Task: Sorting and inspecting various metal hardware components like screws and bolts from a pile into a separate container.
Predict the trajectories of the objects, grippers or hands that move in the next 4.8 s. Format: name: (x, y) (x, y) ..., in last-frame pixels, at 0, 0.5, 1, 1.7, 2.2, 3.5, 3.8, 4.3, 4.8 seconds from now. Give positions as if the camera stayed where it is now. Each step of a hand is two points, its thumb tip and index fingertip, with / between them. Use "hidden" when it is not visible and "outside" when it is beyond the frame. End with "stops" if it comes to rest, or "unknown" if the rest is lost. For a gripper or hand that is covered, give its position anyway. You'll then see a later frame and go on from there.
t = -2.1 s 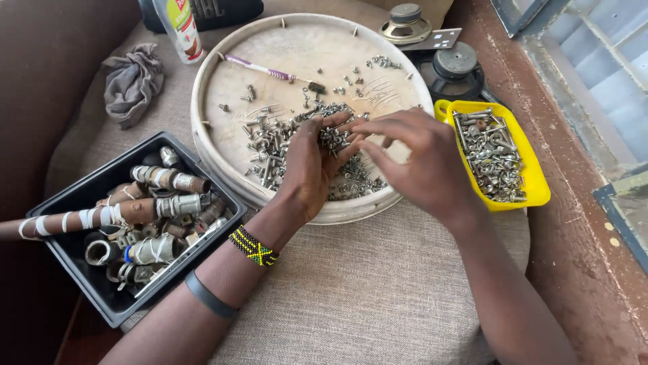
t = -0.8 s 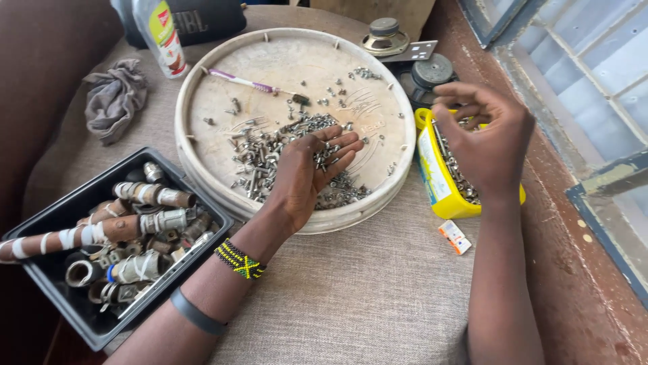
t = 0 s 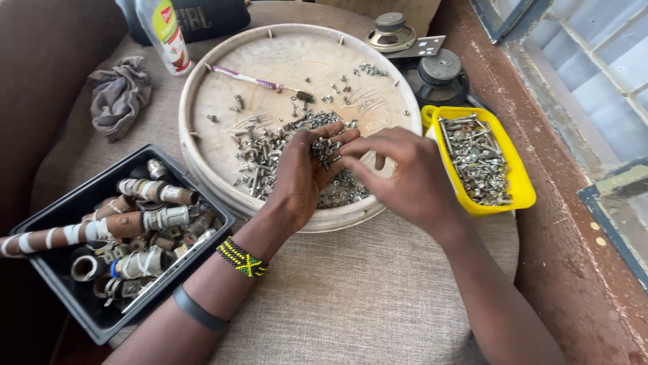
handful of small screws: (325, 150) (328, 152) (330, 154) (329, 151) (326, 148) (337, 155) stops
left hand: (315, 132)/(339, 124) (322, 134)/(348, 126) (325, 142)/(349, 126) (320, 135)/(346, 126) (318, 133)/(343, 131) (332, 139)/(356, 132) (331, 129)/(359, 133) (337, 125)/(361, 140) (329, 125)/(359, 138)
right hand: (349, 159)/(341, 150) (334, 167)/(330, 161) (406, 118)/(405, 116) (411, 123)/(404, 115) (327, 166)/(323, 165) (471, 115)/(467, 95) (424, 118)/(415, 104) (341, 147)/(339, 140) (341, 150)/(333, 141)

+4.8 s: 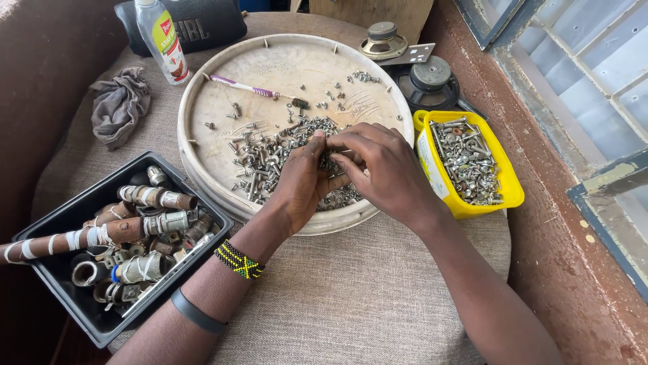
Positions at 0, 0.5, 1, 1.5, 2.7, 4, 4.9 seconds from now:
long thin screw: (341, 152) (351, 150) (448, 107) hidden hidden hidden hidden
left hand: (322, 130)/(352, 142) (325, 128)/(355, 139) (329, 150)/(353, 140) (328, 141)/(348, 135) (336, 140)/(358, 141) (323, 134)/(350, 139) (352, 158)/(356, 142)
right hand: (334, 153)/(327, 144) (341, 152)/(331, 139) (460, 114)/(450, 98) (388, 137)/(378, 124) (353, 152)/(353, 138) (358, 161)/(348, 151) (438, 122)/(442, 98)

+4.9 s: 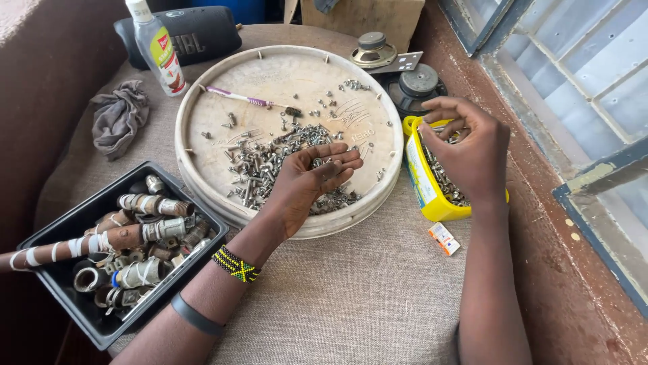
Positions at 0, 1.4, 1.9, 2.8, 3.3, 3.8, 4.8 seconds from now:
handful of small screws: (320, 164) (331, 172) (330, 171) (329, 172) (327, 173) (325, 170) (323, 167)
small silver screw: hidden (340, 157) (399, 125) hidden hidden hidden hidden
left hand: (342, 164)/(346, 149) (335, 149)/(349, 150) (340, 151)/(350, 150) (329, 147)/(345, 148) (329, 146)/(349, 151) (326, 145)/(348, 148) (320, 143)/(341, 147)
right hand: (423, 128)/(425, 105) (347, 167)/(352, 166) (406, 131)/(404, 118) (351, 161)/(340, 153) (341, 166)/(340, 161) (385, 143)/(382, 132) (332, 174)/(324, 170)

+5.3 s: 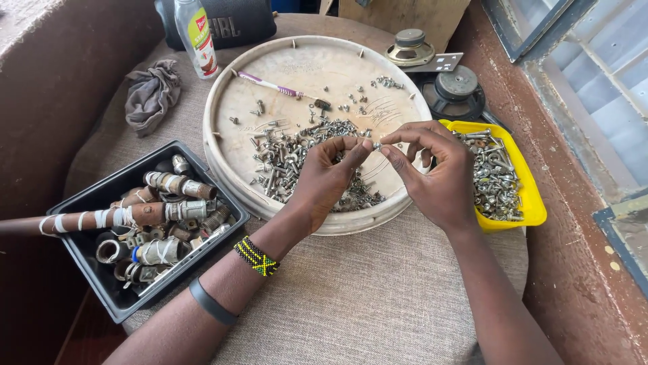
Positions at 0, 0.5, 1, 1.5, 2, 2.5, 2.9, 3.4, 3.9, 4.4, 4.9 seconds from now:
right hand: (385, 146)/(386, 139) (377, 152)/(377, 142) (375, 150)/(379, 142) (373, 157)/(388, 133) (371, 159)/(380, 136) (369, 157)/(387, 123) (371, 157)/(386, 125) (368, 159)/(388, 127) (368, 158)/(387, 125) (373, 150)/(382, 130) (369, 155)/(384, 127)

